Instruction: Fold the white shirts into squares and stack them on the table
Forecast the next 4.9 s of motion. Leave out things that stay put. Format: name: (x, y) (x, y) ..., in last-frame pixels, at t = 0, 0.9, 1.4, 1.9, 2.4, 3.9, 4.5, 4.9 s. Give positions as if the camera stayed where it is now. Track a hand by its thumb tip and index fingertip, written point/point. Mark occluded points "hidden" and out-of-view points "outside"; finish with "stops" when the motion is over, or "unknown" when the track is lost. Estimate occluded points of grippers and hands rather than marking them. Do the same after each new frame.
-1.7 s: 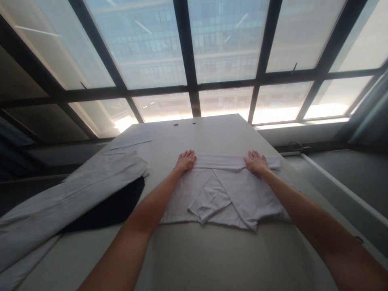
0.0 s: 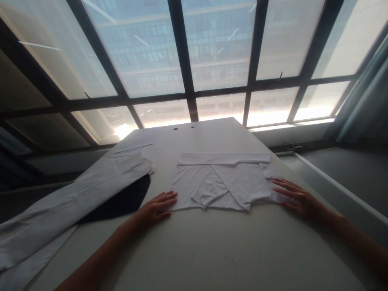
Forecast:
white shirt: (222, 181) (223, 182) (224, 172) stops
left hand: (170, 214)/(177, 200) (164, 205)/(169, 206) (167, 173)/(169, 177) unknown
right hand: (282, 202)/(272, 191) (288, 195)/(281, 194) (277, 168)/(277, 169) (267, 165)/(267, 164) (269, 165)/(269, 165) (235, 171)/(238, 160) (279, 159)/(277, 159) (257, 172)/(254, 167)

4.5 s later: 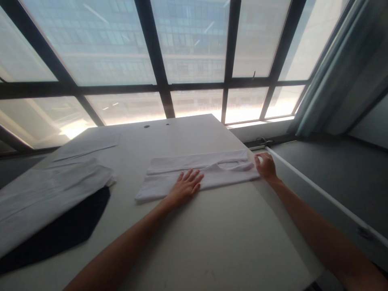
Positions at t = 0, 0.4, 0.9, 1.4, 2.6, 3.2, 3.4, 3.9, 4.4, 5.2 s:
right hand: (255, 157)/(253, 156) (236, 172)/(233, 166) (228, 172)/(227, 162) (213, 182)/(210, 171) (212, 181)/(212, 168) (217, 175)/(215, 166) (223, 173)/(224, 163) (234, 176)/(233, 167) (236, 165)/(238, 156) (232, 162)/(233, 156)

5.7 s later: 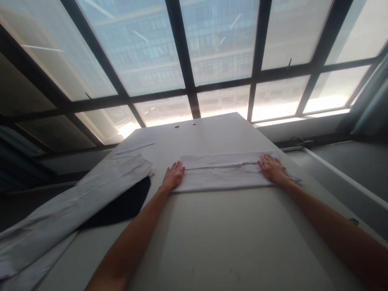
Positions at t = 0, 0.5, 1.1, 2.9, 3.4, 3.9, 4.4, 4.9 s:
white shirt: (230, 171) (230, 171) (230, 171) (228, 171) (228, 170) (224, 171) (226, 170) (215, 170)
left hand: (184, 168)/(182, 163) (182, 167)/(182, 162) (242, 170)/(241, 162) (244, 176)/(242, 164) (244, 176)/(242, 164) (244, 176)/(242, 164) (245, 176)/(243, 165) (239, 163)/(239, 158)
right hand: (259, 162)/(261, 156) (272, 158)/(275, 155) (260, 163)/(255, 156) (274, 157)/(275, 161) (273, 154)/(270, 161) (272, 155)/(275, 161) (271, 148)/(273, 152) (244, 150)/(245, 144)

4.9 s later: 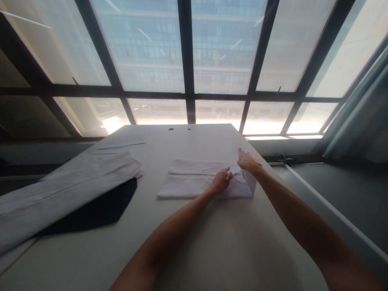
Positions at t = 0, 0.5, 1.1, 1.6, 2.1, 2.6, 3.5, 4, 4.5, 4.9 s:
left hand: (232, 173)/(232, 168) (227, 171)/(226, 164) (228, 178)/(230, 170) (248, 205)/(252, 192) (251, 214)/(258, 198) (238, 181)/(242, 183) (233, 174)/(235, 166) (230, 173)/(227, 166) (228, 173)/(228, 166) (235, 178)/(236, 172)
right hand: (238, 161)/(238, 155) (234, 162)/(233, 163) (237, 169)/(234, 164) (237, 165)/(236, 160) (229, 171)/(226, 164) (229, 165)/(227, 162) (233, 165)/(230, 160) (243, 162)/(242, 159) (231, 179)/(234, 170) (241, 178)/(240, 171)

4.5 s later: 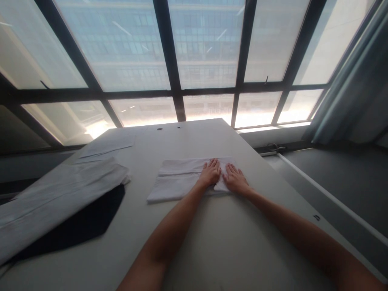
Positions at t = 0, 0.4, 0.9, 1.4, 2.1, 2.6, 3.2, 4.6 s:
white shirt: (198, 178) (198, 178) (198, 178) (198, 178) (197, 178) (197, 178) (197, 178) (211, 176)
left hand: (220, 169)/(220, 162) (227, 173)/(228, 166) (231, 183)/(226, 169) (196, 178)/(192, 168) (159, 175)/(157, 175) unknown
right hand: (224, 174)/(226, 165) (233, 172)/(232, 166) (234, 172)/(232, 165) (233, 173)/(232, 166) (230, 170)/(228, 164) (224, 174)/(222, 170) (222, 174)/(219, 172) (220, 175)/(219, 172)

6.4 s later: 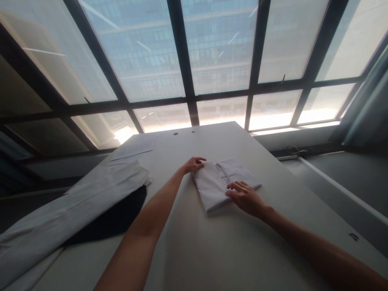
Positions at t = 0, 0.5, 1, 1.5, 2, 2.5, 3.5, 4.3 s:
left hand: (206, 166)/(206, 162) (206, 163)/(209, 161) (218, 176)/(217, 168) (221, 179)/(218, 170) (226, 194)/(223, 182) (230, 185)/(231, 180) (235, 198)/(227, 183) (206, 174)/(200, 168)
right hand: (231, 195)/(227, 197) (233, 200)/(229, 202) (235, 199)/(232, 206) (233, 198)/(228, 204) (241, 182)/(233, 176) (236, 184)/(234, 175) (236, 184)/(234, 175) unknown

